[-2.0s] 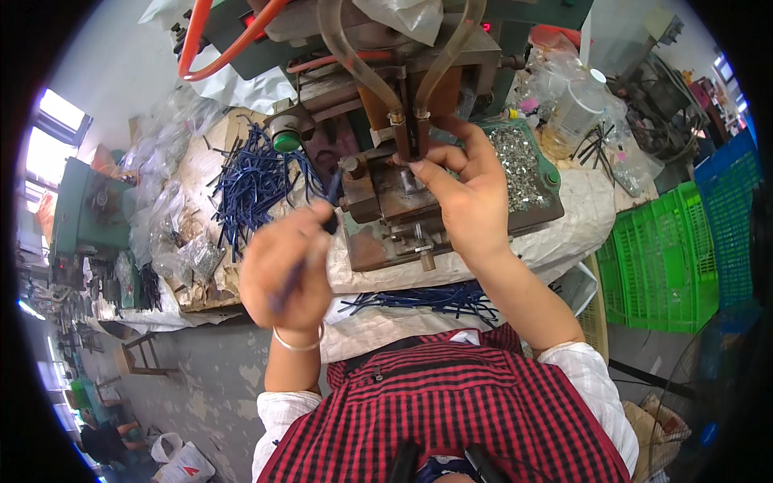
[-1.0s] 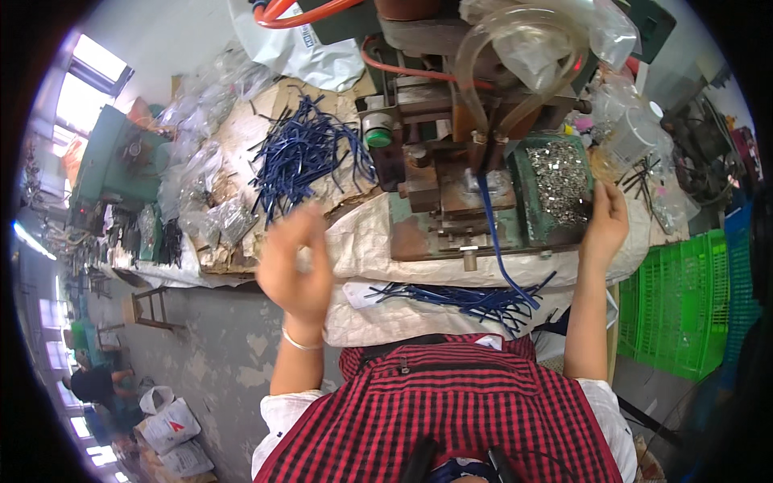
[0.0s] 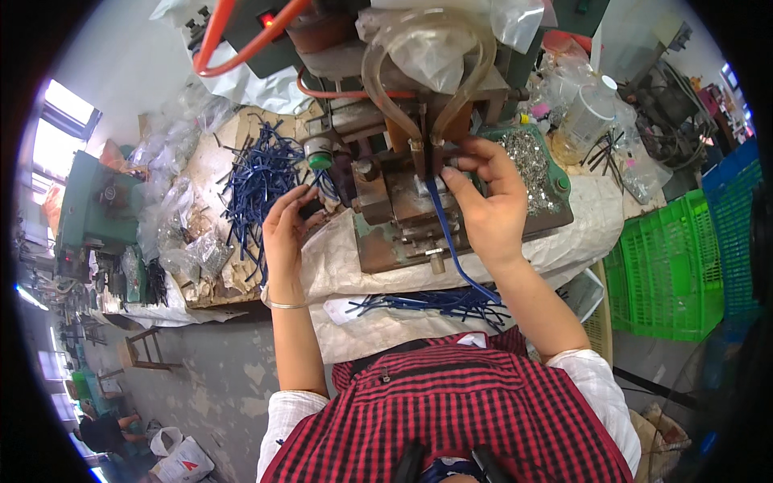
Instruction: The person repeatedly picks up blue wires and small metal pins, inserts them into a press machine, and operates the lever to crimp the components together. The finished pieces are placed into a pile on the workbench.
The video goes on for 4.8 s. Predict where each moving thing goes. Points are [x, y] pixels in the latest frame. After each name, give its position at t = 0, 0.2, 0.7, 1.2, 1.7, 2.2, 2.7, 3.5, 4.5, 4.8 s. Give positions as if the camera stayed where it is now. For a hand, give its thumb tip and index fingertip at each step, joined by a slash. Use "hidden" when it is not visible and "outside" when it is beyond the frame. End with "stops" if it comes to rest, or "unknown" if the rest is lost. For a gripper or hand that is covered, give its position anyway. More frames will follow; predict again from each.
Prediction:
blue strip: [451, 246] [438, 236] hidden hidden hidden hidden hidden hidden hidden hidden
blue strip: [310, 191] [279, 200] [455, 243] [453, 247] [453, 247] [453, 247] hidden hidden hidden hidden
blue strip: hidden hidden hidden hidden hidden [302, 184] [447, 255] [454, 249] [454, 249] hidden
blue strip: hidden hidden hidden hidden hidden hidden hidden hidden [298, 187] [417, 244]
left hand: [296, 197]/[302, 184] [285, 202]/[283, 199] [457, 250]/[456, 244] [325, 234]/[325, 226] [318, 169]/[306, 171] [301, 189]/[296, 189] [449, 256]/[445, 248] [281, 203]/[277, 192] [300, 186]/[297, 185] [427, 260]/[417, 250]
right hand: [447, 171]/[457, 143] [439, 169]/[453, 134] [523, 180]/[527, 170] [517, 168]/[518, 158] [525, 168]/[527, 160] [445, 168]/[456, 143] [482, 180]/[480, 153] [526, 158]/[529, 154] [441, 169]/[452, 144] [452, 188]/[457, 144]

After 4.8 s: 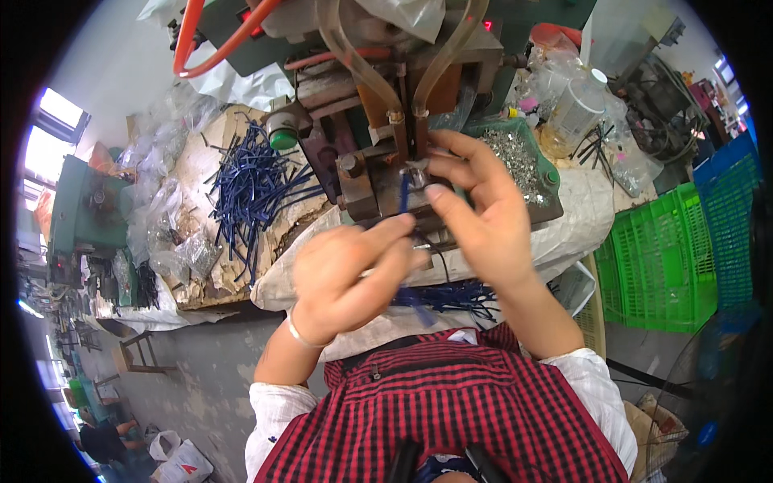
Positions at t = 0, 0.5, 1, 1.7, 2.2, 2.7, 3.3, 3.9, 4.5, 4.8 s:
blue strip: [403, 242] [439, 242] [443, 246] [443, 246] hidden hidden hidden hidden hidden hidden
blue strip: hidden hidden hidden [295, 182] [366, 239] [435, 243] [439, 245] [439, 245] hidden hidden
blue strip: hidden hidden hidden hidden hidden hidden hidden [283, 178] [435, 245] [453, 234]
left hand: [414, 258]/[403, 248] [442, 244]/[437, 245] [271, 208]/[273, 204] [288, 193]/[289, 185] [373, 232]/[369, 224] [442, 236]/[440, 230] [268, 191]/[265, 191] [285, 173]/[281, 177] [435, 251]/[433, 245] [447, 242]/[444, 240]
right hand: [438, 185]/[443, 140] [488, 161]/[493, 153] [540, 153]/[534, 146] [438, 166]/[442, 144] [433, 186]/[440, 142] [487, 173]/[492, 158] [503, 155]/[509, 159] [435, 163]/[432, 157] [458, 172]/[454, 145] [509, 170]/[514, 163]

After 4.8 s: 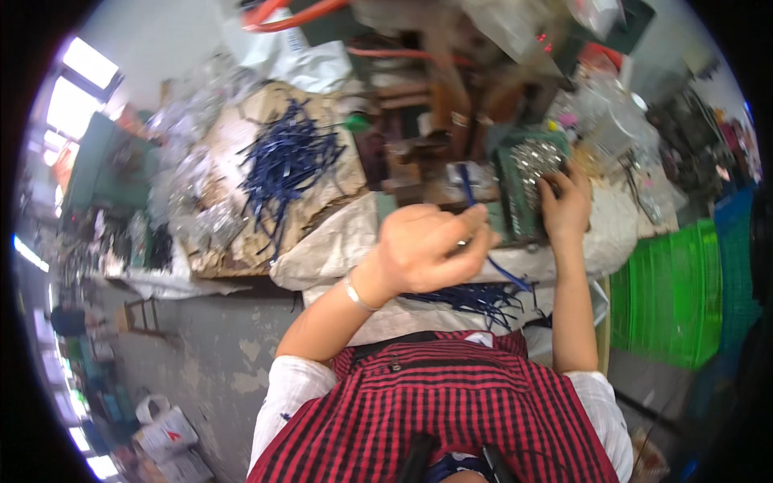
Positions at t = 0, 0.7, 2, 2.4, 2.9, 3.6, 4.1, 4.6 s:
blue strip: [481, 237] [526, 183] hidden hidden hidden hidden hidden hidden
blue strip: hidden hidden hidden hidden hidden [333, 195] [393, 235] [473, 238]
left hand: [484, 240]/[484, 236] [294, 223]/[292, 221] [488, 237]/[483, 231] [484, 242]/[486, 235] [259, 208]/[250, 209] [337, 196]/[336, 187] [421, 239]/[413, 228] [483, 241]/[486, 235]
right hand: [545, 182]/[550, 176] [554, 148]/[556, 139] [522, 172]/[523, 145] [538, 178]/[547, 171] [541, 166]/[546, 165] [476, 167]/[483, 150] [483, 181]/[490, 136] [539, 181]/[546, 170]

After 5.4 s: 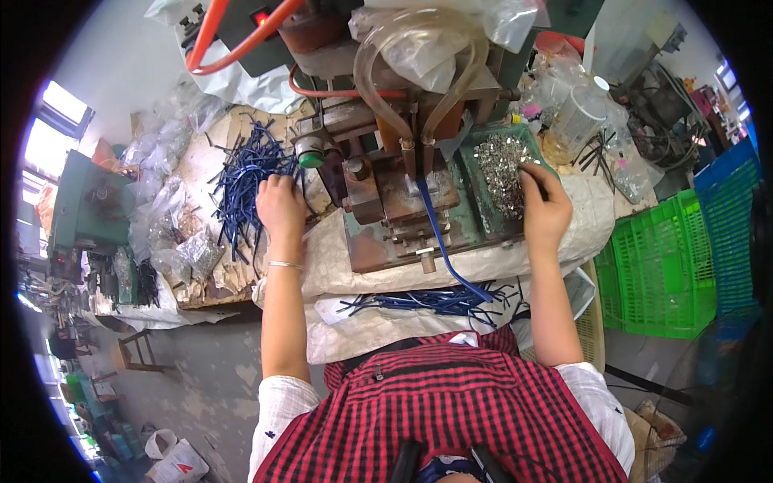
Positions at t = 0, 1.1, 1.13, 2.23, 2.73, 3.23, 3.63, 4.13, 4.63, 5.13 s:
blue strip: hidden hidden hidden hidden [276, 205] [440, 243] [442, 241] [458, 244] [458, 244] [441, 247]
left hand: [293, 184]/[291, 183] [446, 239]/[447, 231] [443, 241]/[444, 234] [318, 175]/[309, 161] [278, 198]/[282, 192] [437, 263]/[436, 255] [448, 254]/[448, 244] [245, 207]/[243, 201] [283, 183]/[279, 180] [277, 189]/[273, 188]
right hand: [524, 176]/[525, 166] [492, 177]/[501, 154] [495, 177]/[504, 157] [557, 182]/[560, 173] [439, 169]/[452, 142] [460, 187]/[463, 147] [498, 180]/[500, 169] [541, 164]/[536, 157] [525, 184]/[523, 174] [428, 169]/[438, 134]

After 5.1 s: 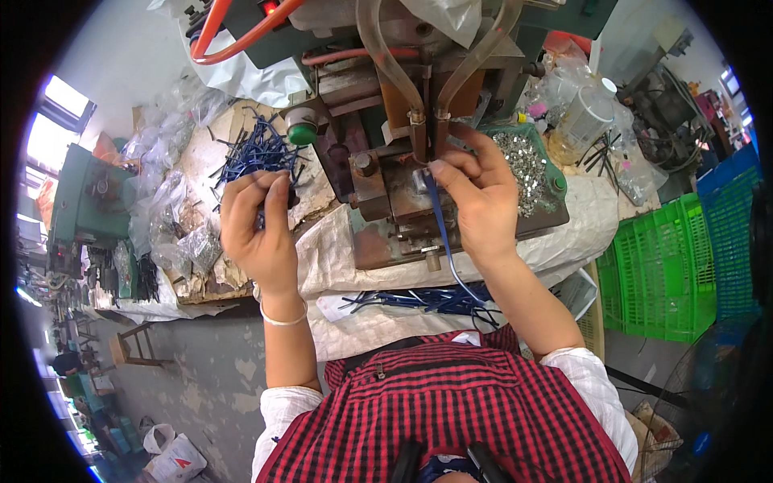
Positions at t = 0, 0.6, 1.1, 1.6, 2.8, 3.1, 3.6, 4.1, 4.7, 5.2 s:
blue strip: [266, 193] [450, 239] [457, 242] [457, 242] hidden hidden hidden hidden hidden hidden
blue strip: hidden hidden hidden hidden hidden hidden hidden [265, 164] [422, 268] [457, 239]
left hand: [280, 186]/[277, 184] [460, 244]/[458, 237] [295, 241]/[296, 234] [288, 192]/[287, 192] [458, 240]/[450, 235] [452, 245]/[453, 237] [250, 217]/[251, 205] [271, 170]/[268, 155] [405, 217]/[434, 244] [435, 189]/[456, 211]
right hand: [435, 167]/[446, 131] [513, 175]/[518, 165] [513, 165]/[516, 158] [545, 187]/[545, 178] [514, 178]/[519, 163] [492, 175]/[492, 164] [517, 156]/[516, 148] [499, 174]/[497, 162] [438, 179]/[445, 133] [509, 177]/[514, 165]

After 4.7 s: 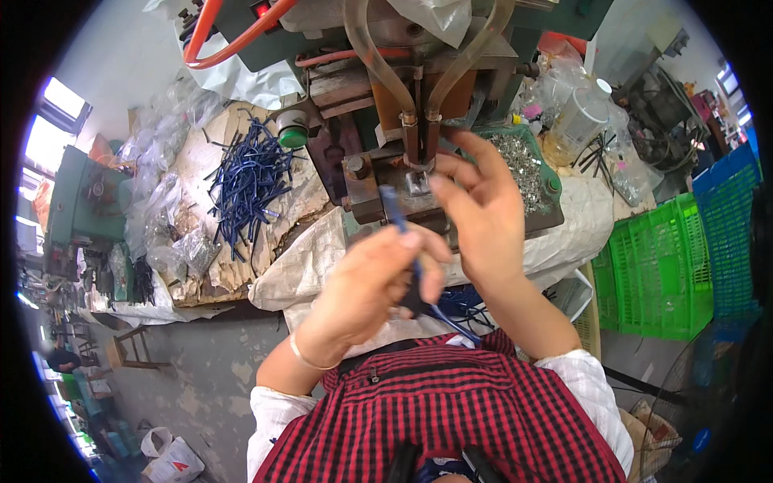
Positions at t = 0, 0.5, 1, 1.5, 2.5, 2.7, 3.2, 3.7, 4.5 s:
blue strip: [417, 268] [452, 239] [463, 241] [463, 241] hidden hidden hidden hidden hidden
blue strip: hidden hidden hidden [242, 179] [444, 240] [445, 240] [468, 235] [468, 235] hidden
left hand: [400, 217]/[429, 244] [430, 189]/[452, 211] [259, 207]/[256, 204] [253, 178]/[249, 172] [449, 241]/[443, 241] [448, 238]/[448, 236] [341, 185]/[299, 154] [259, 211]/[261, 194] [265, 142]/[303, 127]
right hand: [433, 178]/[441, 132] [505, 177]/[510, 165] [518, 162]/[520, 155] [538, 189]/[540, 179] [495, 177]/[500, 156] [511, 179]/[514, 170] [512, 159]/[511, 151] [544, 194]/[544, 186] [433, 181]/[452, 127]

